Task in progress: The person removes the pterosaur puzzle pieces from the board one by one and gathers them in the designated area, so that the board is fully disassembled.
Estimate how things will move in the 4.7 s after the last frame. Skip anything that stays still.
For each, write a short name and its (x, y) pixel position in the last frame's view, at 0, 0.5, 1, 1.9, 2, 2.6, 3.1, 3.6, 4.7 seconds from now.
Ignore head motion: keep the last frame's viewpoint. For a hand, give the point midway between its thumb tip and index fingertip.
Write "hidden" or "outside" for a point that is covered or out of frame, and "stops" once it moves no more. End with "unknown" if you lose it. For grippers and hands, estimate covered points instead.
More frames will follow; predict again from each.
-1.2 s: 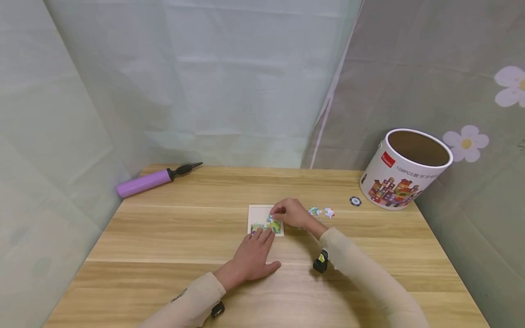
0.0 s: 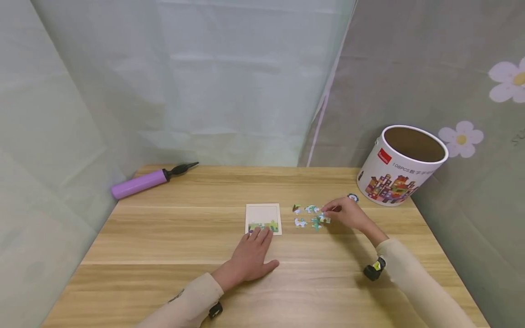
green puzzle piece with a dark corner: (253, 226) (253, 226) (253, 226) (253, 226) (253, 226) (253, 226) (253, 227) (253, 227) (299, 232)
right hand: (315, 213) (321, 220) (321, 214) (272, 208) (268, 209) (248, 218) (244, 224) (244, 224) (290, 225)

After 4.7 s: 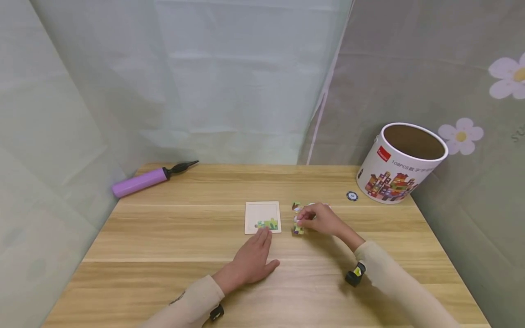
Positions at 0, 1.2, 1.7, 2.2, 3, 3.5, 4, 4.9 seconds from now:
light green puzzle piece: (262, 224) (262, 224) (262, 224) (262, 224) (263, 226) (263, 225) (265, 221) (311, 226)
right hand: (289, 223) (289, 222) (283, 215) (261, 210) (251, 224) (251, 225) (255, 218) (301, 221)

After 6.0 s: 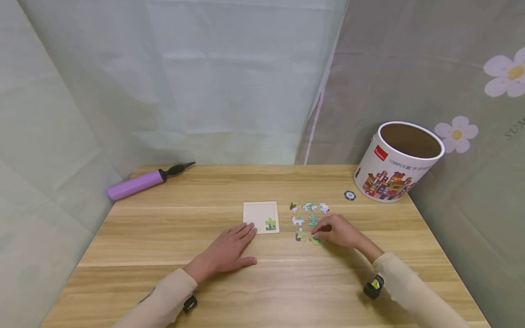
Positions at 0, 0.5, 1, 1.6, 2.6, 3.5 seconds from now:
green and yellow corner puzzle piece: (270, 224) (270, 224) (270, 224) (270, 224) (277, 223) (329, 233)
right hand: (305, 235) (285, 224) (265, 222) (260, 224) (270, 218) (320, 226)

